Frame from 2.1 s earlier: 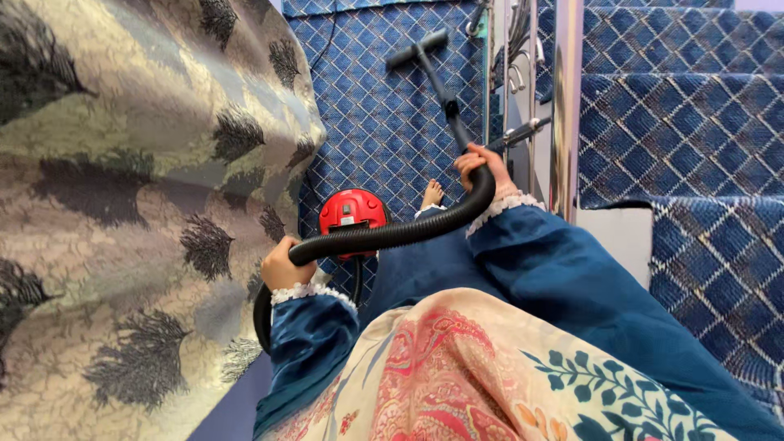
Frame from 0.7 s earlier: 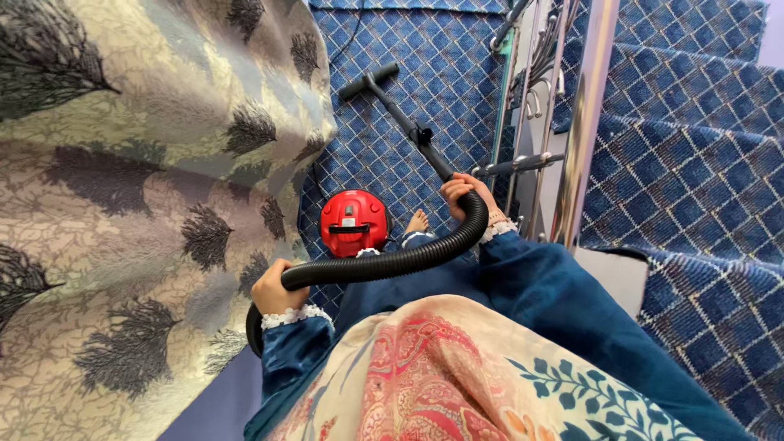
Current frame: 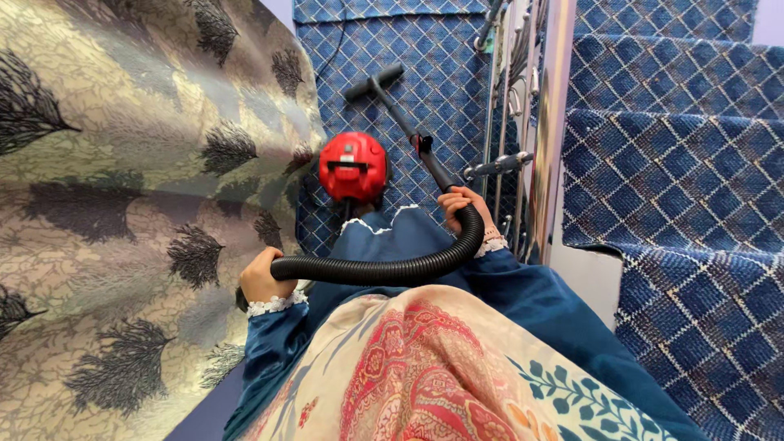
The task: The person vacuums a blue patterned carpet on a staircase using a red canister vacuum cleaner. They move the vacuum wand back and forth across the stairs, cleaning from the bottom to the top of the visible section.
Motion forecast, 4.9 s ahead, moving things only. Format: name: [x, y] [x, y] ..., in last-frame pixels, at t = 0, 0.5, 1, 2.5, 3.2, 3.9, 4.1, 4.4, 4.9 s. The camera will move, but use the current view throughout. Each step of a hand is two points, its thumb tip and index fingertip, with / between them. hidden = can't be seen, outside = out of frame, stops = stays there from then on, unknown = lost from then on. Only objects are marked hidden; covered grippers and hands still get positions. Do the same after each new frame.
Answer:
black vacuum hose with wand and floor nozzle: [472, 225] [485, 173] [475, 172] [474, 175] [525, 98] [524, 210] [518, 211] [513, 192] [496, 123]
red vacuum canister: [353, 168] [368, 74] [364, 112] stops
left hand: [292, 264]/[283, 258] [300, 216]/[293, 213] [297, 222]/[291, 217] [313, 230]/[305, 227] [357, 205]/[350, 202] [355, 216]/[345, 209] [346, 211]/[339, 205] [345, 229]/[338, 223] [350, 212]/[344, 209]
right hand: [455, 185]/[459, 194] [474, 134]/[479, 144] [467, 134]/[472, 143] [446, 142]/[447, 129] [488, 65]/[484, 68] [494, 175]/[501, 182] [488, 177]/[492, 185] [481, 164]/[474, 153] [462, 93]/[464, 96]

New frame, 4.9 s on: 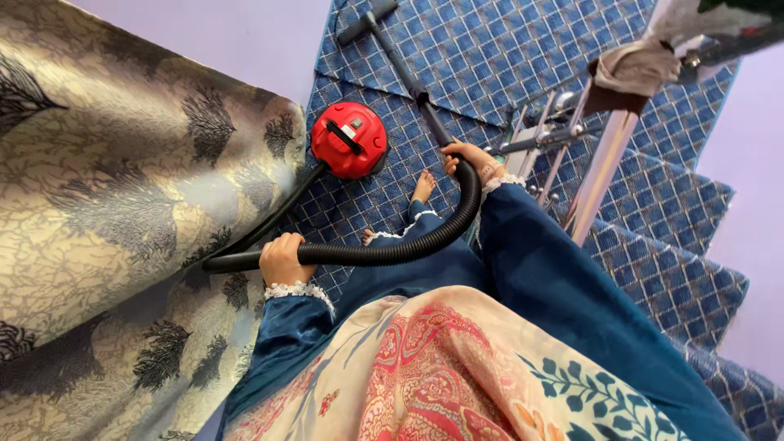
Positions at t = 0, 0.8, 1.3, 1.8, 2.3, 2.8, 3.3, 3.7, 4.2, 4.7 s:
black vacuum hose with wand and floor nozzle: [469, 186] [488, 204] [493, 279] [490, 286] [478, 199] [462, 137] [448, 191] [430, 232] [442, 213] [474, 168]
left hand: [309, 249]/[303, 246] [306, 230]/[299, 225] [310, 245]/[301, 247] [309, 249]/[300, 248] [294, 204]/[287, 199] [291, 179]/[284, 171] [273, 187]/[266, 179] [259, 193]/[251, 186] [263, 190]/[257, 181] [298, 151]/[293, 140]
right hand: [443, 149]/[445, 152] [470, 162]/[460, 170] [489, 229]/[462, 224] [487, 237]/[460, 229] [476, 156]/[480, 167] [459, 104]/[462, 112] [449, 154]/[453, 163] [433, 193]/[437, 204] [442, 175]/[447, 186] [472, 130]/[475, 139]

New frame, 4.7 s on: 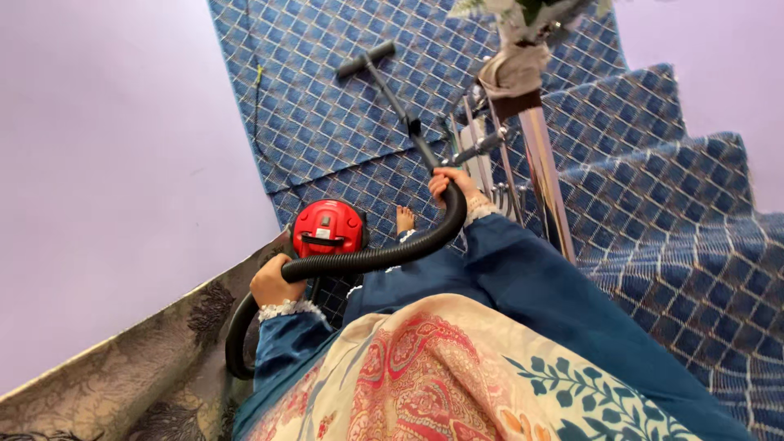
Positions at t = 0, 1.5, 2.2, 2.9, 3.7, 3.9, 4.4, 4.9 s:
black vacuum hose with wand and floor nozzle: [454, 205] [467, 262] [463, 258] [432, 159] [476, 249] [495, 284] [482, 299] [416, 195]
left hand: [298, 270]/[289, 263] [324, 266]/[313, 261] [315, 271]/[303, 266] [310, 229]/[300, 230] [338, 286]/[329, 282] [350, 298]/[340, 294] [335, 304]/[325, 302] [286, 280]/[277, 278]
right hand: [436, 169]/[443, 175] [450, 224]/[445, 213] [446, 221]/[445, 203] [418, 131]/[426, 116] [459, 214]/[459, 211] [471, 246]/[473, 243] [456, 263]/[452, 244] [395, 167]/[398, 150]

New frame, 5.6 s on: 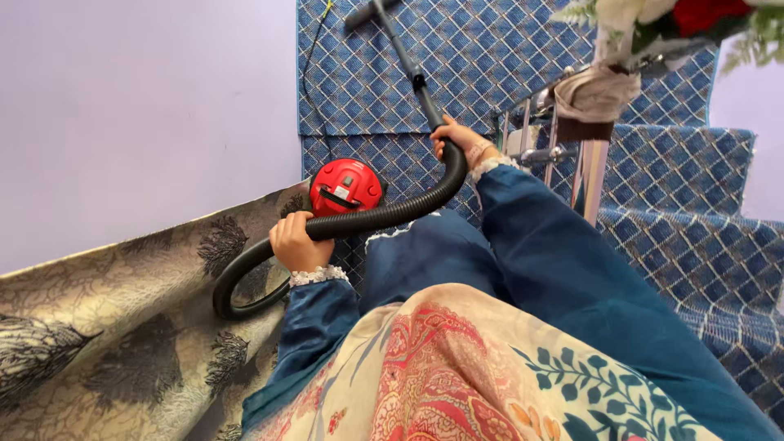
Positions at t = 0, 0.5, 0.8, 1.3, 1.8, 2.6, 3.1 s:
black vacuum hose with wand and floor nozzle: [454, 164] [483, 275] [501, 296] [451, 220] [412, 122] [482, 240] [499, 254]
left hand: [323, 224]/[313, 217] [336, 275]/[325, 271] [349, 279]/[340, 276] [316, 259]/[305, 255] [313, 232]/[303, 226] [341, 283]/[335, 276] [359, 305]/[355, 297]
right hand: [431, 137]/[436, 118] [456, 238]/[452, 234] [473, 255]/[468, 255] [435, 188]/[440, 169] [396, 100]/[405, 78] [458, 207]/[463, 184] [467, 224]/[462, 188]

